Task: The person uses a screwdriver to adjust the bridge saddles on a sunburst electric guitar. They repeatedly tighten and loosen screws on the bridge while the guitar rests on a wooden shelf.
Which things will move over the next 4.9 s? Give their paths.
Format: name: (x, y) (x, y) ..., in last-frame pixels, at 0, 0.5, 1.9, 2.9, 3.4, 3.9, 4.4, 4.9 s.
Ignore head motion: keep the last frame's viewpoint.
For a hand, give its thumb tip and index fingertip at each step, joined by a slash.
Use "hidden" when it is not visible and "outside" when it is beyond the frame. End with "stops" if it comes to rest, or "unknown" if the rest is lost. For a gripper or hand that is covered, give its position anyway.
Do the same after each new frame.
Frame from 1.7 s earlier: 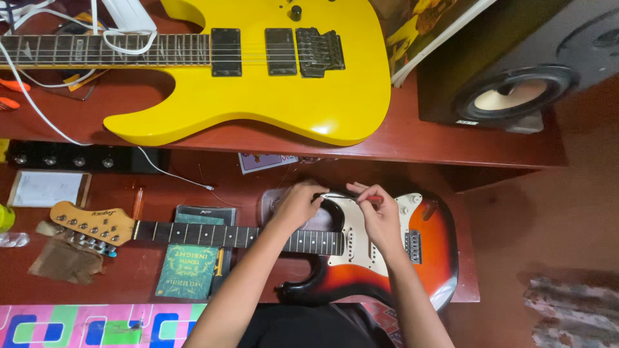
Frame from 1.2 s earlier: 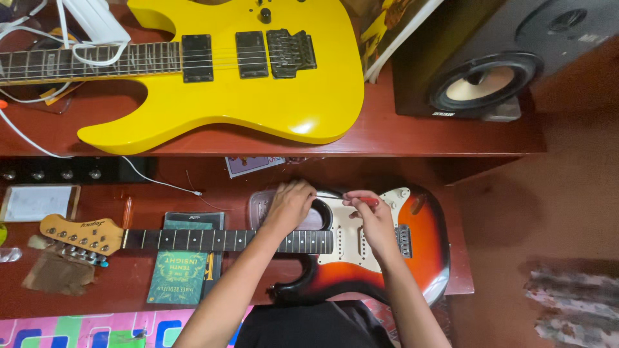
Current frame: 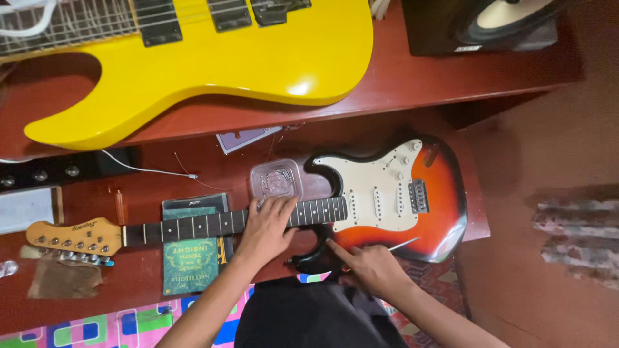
red-handled screwdriver: (392, 248) (374, 245) (432, 244) (437, 249) (435, 246) stops
left hand: (296, 229)/(298, 197) (278, 220)/(295, 201) (396, 242)/(394, 243) (399, 242)/(398, 242) (433, 250)/(439, 237) (443, 248)/(449, 240) (454, 249)/(448, 233) (462, 251)/(465, 241)
right hand: (343, 282)/(329, 241) (342, 258)/(319, 241) (442, 233)/(427, 246) (435, 239)/(436, 257) (424, 241)/(429, 246) (423, 244)/(418, 231) (425, 248)/(425, 235) (423, 251)/(427, 242)

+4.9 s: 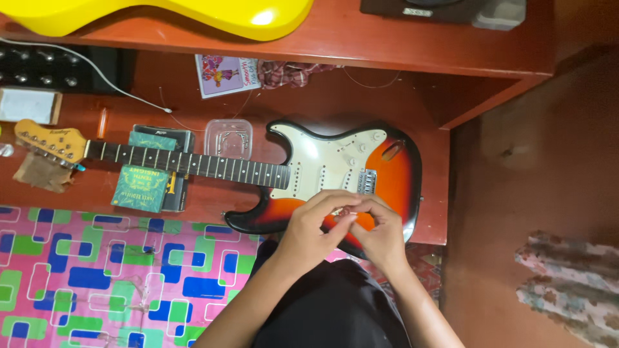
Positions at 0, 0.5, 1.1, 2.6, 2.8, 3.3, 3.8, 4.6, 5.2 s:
red-handled screwdriver: (344, 210) (353, 211) (344, 194) (366, 214) (369, 228) (404, 242) (321, 136) (302, 127) (305, 120)
left hand: (360, 216)/(363, 205) (349, 211)/(356, 208) (353, 205)/(340, 194) (336, 219)/(339, 212) (339, 217)/(339, 215) (268, 156)/(275, 160) (243, 145)/(241, 135) (302, 136)/(302, 137) (300, 132)/(301, 133)
right hand: (342, 220)/(347, 212) (344, 217)/(351, 204) (342, 207)/(355, 192) (371, 221)/(369, 212) (364, 237)/(371, 237) (427, 256)/(429, 242) (327, 131)/(321, 132) (306, 120)/(303, 124) (312, 112)/(310, 116)

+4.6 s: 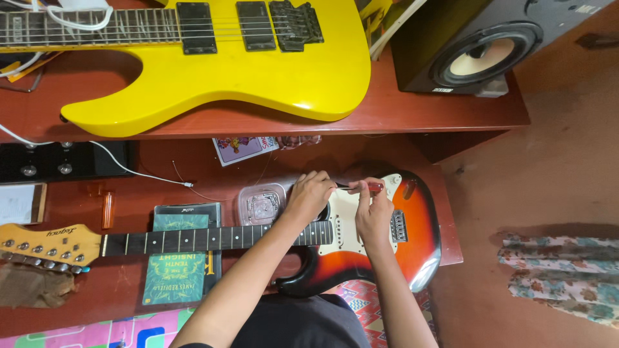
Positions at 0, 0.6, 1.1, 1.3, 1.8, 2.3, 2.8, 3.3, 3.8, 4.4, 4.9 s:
red-handled screwdriver: (360, 188) (361, 181) (363, 181) (362, 181) (364, 179) (359, 177) (356, 179) (361, 172) (358, 168) (363, 172) (349, 170)
left hand: (333, 190)/(332, 191) (333, 187)/(332, 188) (333, 189)/(331, 190) (333, 188)/(331, 188) (334, 188)/(332, 189) (360, 176)/(371, 166) (367, 185)/(361, 175) (375, 170)/(376, 164) (375, 170)/(368, 160) (376, 175)/(378, 163) (358, 174)/(355, 165)
right hand: (365, 182)/(359, 185) (368, 174)/(363, 177) (369, 174)/(363, 178) (367, 174)/(362, 178) (368, 171)/(362, 176) (354, 176)/(358, 162) (353, 186)/(347, 175) (350, 183)/(348, 154) (351, 183)/(353, 167) (361, 182)/(366, 156) (351, 180)/(366, 156)

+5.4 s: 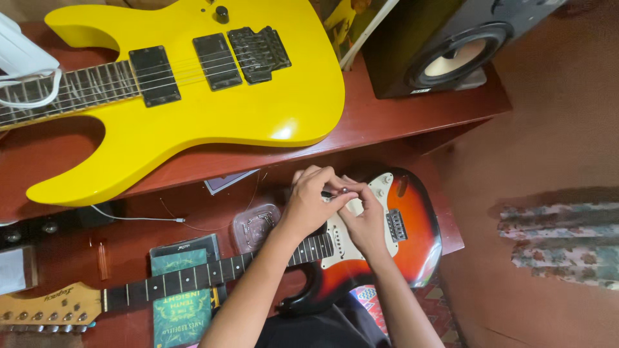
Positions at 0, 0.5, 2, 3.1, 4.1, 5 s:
red-handled screwdriver: (339, 191) (355, 191) (386, 190) (383, 188) (370, 187) (376, 182)
left hand: (350, 196)/(341, 188) (322, 195)/(329, 188) (256, 235)/(255, 235) (289, 231)/(286, 231) (385, 186)/(385, 167) (393, 178)/(391, 175)
right hand: (333, 202)/(340, 190) (355, 196)/(359, 195) (394, 181)/(387, 189) (385, 183)/(379, 189) (366, 190)/(366, 184) (369, 192)/(369, 183)

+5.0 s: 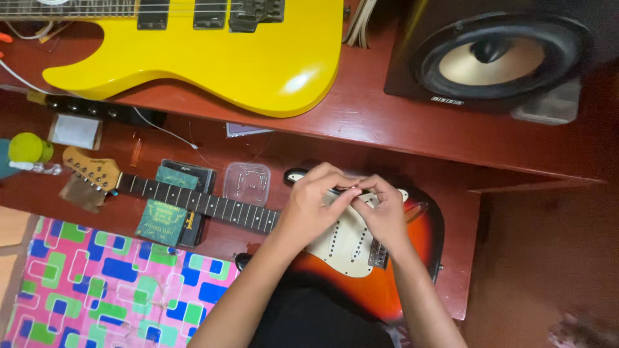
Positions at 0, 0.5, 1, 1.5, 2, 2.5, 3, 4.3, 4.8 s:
red-handled screwdriver: (352, 189) (355, 195) (370, 195) (355, 200) (344, 198) (350, 188) (356, 186) (406, 205) (373, 267)
left hand: (358, 192)/(358, 187) (368, 202)/(363, 186) (382, 212)/(387, 189) (356, 213)/(356, 200) (351, 207)/(353, 183) (354, 197)/(356, 188) (364, 197)/(360, 181) (335, 187)/(332, 184) (249, 187)/(247, 185)
right hand: (352, 198)/(355, 188) (349, 202)/(350, 191) (364, 200)/(370, 189) (353, 212)/(363, 194) (341, 198)/(348, 186) (349, 196)/(359, 176) (354, 202)/(360, 183) (414, 213)/(419, 197) (394, 269)/(388, 264)

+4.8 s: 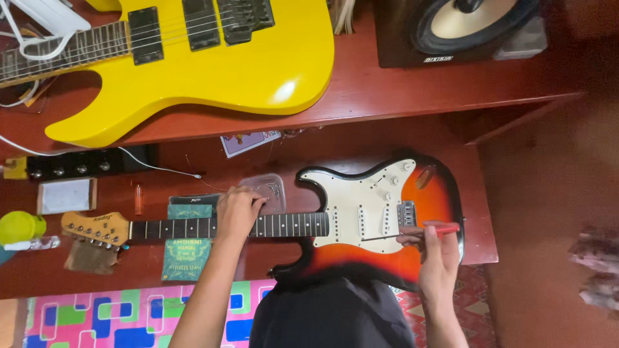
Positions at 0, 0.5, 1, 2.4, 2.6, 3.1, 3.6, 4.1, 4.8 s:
red-handled screwdriver: (412, 233) (430, 255) (434, 203) (424, 191) (421, 190) (419, 196) (423, 192) (430, 189) (432, 187)
left hand: (264, 201)/(262, 199) (303, 199)/(306, 195) (399, 203)/(399, 201) (439, 196)/(449, 185) (440, 194)/(429, 187) (442, 200)/(427, 194) (452, 190)/(446, 181) (438, 190)/(450, 181) (453, 192)/(454, 184)
right hand: (433, 228)/(424, 226) (448, 252)/(427, 248) (440, 196)/(435, 201) (423, 199)/(417, 197) (419, 204)/(409, 202) (415, 203)/(414, 194) (418, 197)/(419, 181) (426, 197)/(428, 181) (425, 200)/(426, 176)

